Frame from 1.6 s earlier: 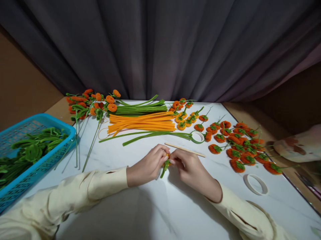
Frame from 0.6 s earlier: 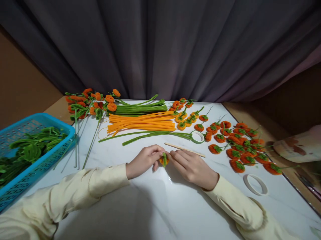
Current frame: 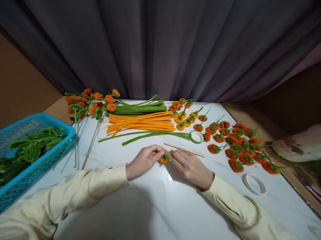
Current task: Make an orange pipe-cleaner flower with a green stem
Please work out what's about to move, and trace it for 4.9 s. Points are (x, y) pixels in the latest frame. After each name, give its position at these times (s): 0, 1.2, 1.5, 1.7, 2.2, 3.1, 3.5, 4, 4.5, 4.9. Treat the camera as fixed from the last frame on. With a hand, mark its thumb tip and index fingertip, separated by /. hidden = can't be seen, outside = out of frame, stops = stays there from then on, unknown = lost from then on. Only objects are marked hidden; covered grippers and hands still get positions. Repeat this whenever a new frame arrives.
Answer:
left hand: (167, 152)/(165, 156) (166, 151)/(163, 153) (165, 150)/(163, 153) (165, 150)/(162, 154) (166, 150)/(164, 152) (167, 156)/(167, 158) (168, 153)/(165, 156) (170, 166)/(168, 157) (168, 159)/(165, 158) (166, 158)/(162, 157)
right hand: (172, 160)/(167, 156) (171, 163)/(167, 162) (170, 160)/(165, 158) (170, 160)/(165, 159) (171, 154)/(174, 162) (173, 161)/(178, 165) (173, 148)/(178, 154) (171, 148)/(174, 154) (173, 154)/(173, 155) (173, 159)/(169, 158)

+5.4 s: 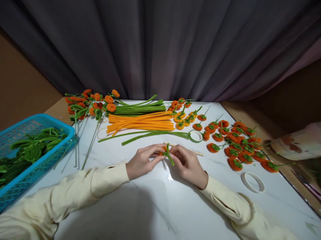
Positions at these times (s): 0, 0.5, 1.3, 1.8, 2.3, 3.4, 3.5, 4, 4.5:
orange pipe-cleaner flower with green stem: (167, 152) (167, 153) (167, 158) (167, 157) (164, 159) (164, 149) (164, 148) (162, 146) (164, 149)
thin wooden stick: (183, 149) (183, 149) (183, 149) (183, 149) (183, 149) hidden hidden (188, 152) (188, 155)
left hand: (165, 157)/(167, 154) (164, 159)/(168, 157) (166, 161)/(168, 157) (167, 159)/(167, 152) (167, 151)/(164, 154) (164, 145)/(166, 142) (164, 146)/(166, 142) (165, 148)/(163, 143) (166, 151)/(164, 146)
right hand: (170, 154)/(171, 156) (170, 155)/(171, 160) (170, 150)/(174, 158) (171, 150)/(173, 151) (170, 156)/(173, 158) (178, 153)/(172, 148) (182, 155)/(175, 150) (186, 151)/(186, 154) (177, 151)/(169, 146)

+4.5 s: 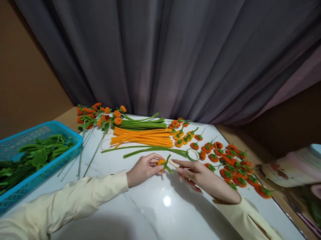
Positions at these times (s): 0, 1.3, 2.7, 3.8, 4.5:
thin wooden stick: (187, 172) (193, 196) (194, 200) stops
right hand: (176, 168)/(169, 163) (169, 169)/(165, 181) (170, 177)/(162, 174) (173, 175)/(161, 166) (173, 174)/(162, 166)

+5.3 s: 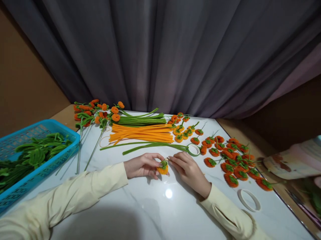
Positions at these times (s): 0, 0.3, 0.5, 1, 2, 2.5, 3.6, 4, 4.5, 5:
orange pipe-cleaner flower with green stem: (164, 168) (164, 175) (164, 176) (163, 179) (165, 176) (166, 173) (167, 171) (168, 173) (168, 169) (168, 172)
thin wooden stick: (186, 174) (184, 166) stops
left hand: (162, 165)/(163, 162) (163, 171)/(165, 167) (162, 171)/(165, 168) (163, 174)/(164, 170) (166, 173)/(165, 169) (166, 172)/(167, 167) (166, 169)/(165, 165) (169, 172)/(166, 168) (167, 171)/(168, 167) (167, 171)/(169, 171)
right hand: (174, 162)/(167, 160) (175, 171)/(167, 171) (173, 172)/(166, 171) (174, 179)/(165, 176) (175, 181)/(167, 177) (174, 180)/(169, 177) (180, 172)/(171, 174) (182, 172)/(173, 175) (183, 174)/(171, 174) (179, 173)/(172, 176)

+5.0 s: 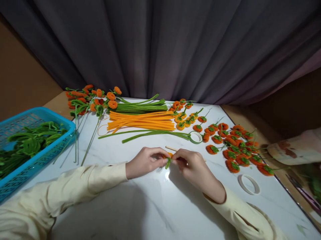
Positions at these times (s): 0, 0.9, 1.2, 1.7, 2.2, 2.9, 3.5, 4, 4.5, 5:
orange pipe-cleaner flower with green stem: (170, 159) (164, 163) (166, 167) (165, 165) (167, 170) (168, 168) (170, 169) stops
left hand: (168, 159)/(170, 159) (164, 158)/(163, 164) (164, 165)/(163, 169) (165, 159)/(165, 163) (165, 166)/(165, 169) (168, 166)/(171, 162) (170, 170)/(171, 165) (167, 170)/(167, 170) stops
right hand: (181, 160)/(174, 163) (177, 163)/(167, 166) (172, 164)/(170, 169) (167, 161)/(169, 165) (171, 166)/(172, 169) (169, 163)/(172, 166) (166, 163)/(173, 165) (169, 163)/(173, 165) (169, 164)/(174, 165) (168, 165)/(175, 169)

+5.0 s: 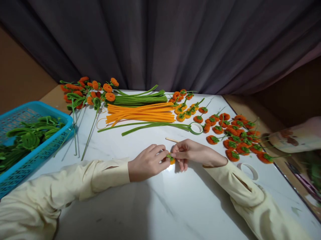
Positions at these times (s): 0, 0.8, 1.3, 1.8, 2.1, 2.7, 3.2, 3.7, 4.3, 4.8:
orange pipe-cleaner flower with green stem: (171, 159) (171, 160) (171, 160) (169, 149) (168, 146) (168, 151) (167, 155) (166, 158) (167, 157) (165, 154)
left hand: (167, 160)/(166, 161) (167, 161)/(166, 161) (167, 162)/(166, 161) (172, 157)/(169, 145) (171, 148)/(170, 143) (170, 155)/(169, 145) (170, 162)/(168, 152) (171, 167)/(169, 158) (174, 159)/(169, 156) (171, 149)/(168, 151)
right hand: (168, 155)/(175, 159) (169, 153)/(174, 159) (172, 156)/(177, 162) (172, 145)/(175, 152) (171, 144)/(173, 150) (173, 153)/(175, 157) (173, 158)/(173, 160) (172, 164)/(172, 164) (172, 161)/(176, 168) (173, 161)/(168, 159)

